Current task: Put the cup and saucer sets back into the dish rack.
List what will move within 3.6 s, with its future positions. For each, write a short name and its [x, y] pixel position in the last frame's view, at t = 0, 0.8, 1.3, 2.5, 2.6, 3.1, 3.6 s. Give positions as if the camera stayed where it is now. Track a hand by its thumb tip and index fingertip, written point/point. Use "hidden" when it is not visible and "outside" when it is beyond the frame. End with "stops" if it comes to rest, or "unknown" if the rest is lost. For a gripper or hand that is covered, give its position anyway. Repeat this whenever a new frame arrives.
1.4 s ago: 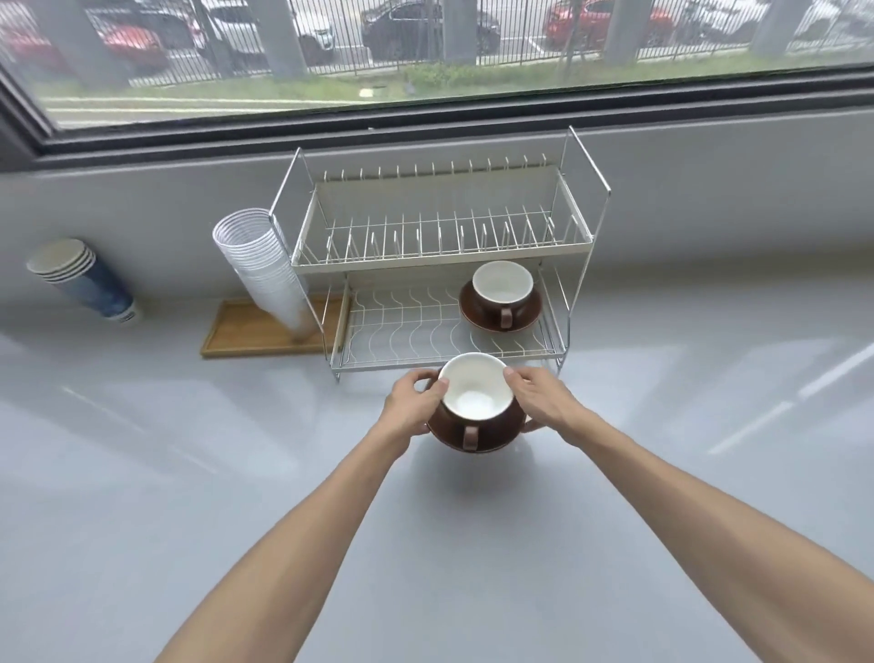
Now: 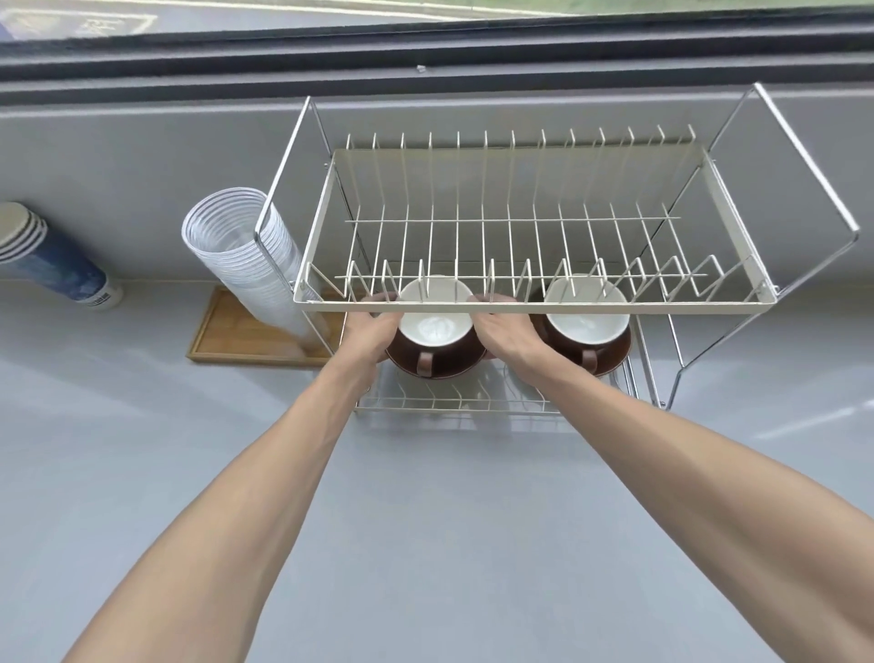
left hand: [408, 301]/[397, 297] [393, 303]/[385, 312] [470, 349]/[474, 330] [557, 321]/[533, 317] [539, 326]/[524, 321] [386, 321]/[372, 316] [399, 319]/[396, 314]
right hand: [470, 302]/[463, 312] [477, 295]/[469, 304] [614, 327]/[614, 308] [625, 320]/[617, 324] [617, 318]/[617, 316] [485, 314]/[494, 314] [461, 316]/[470, 320]

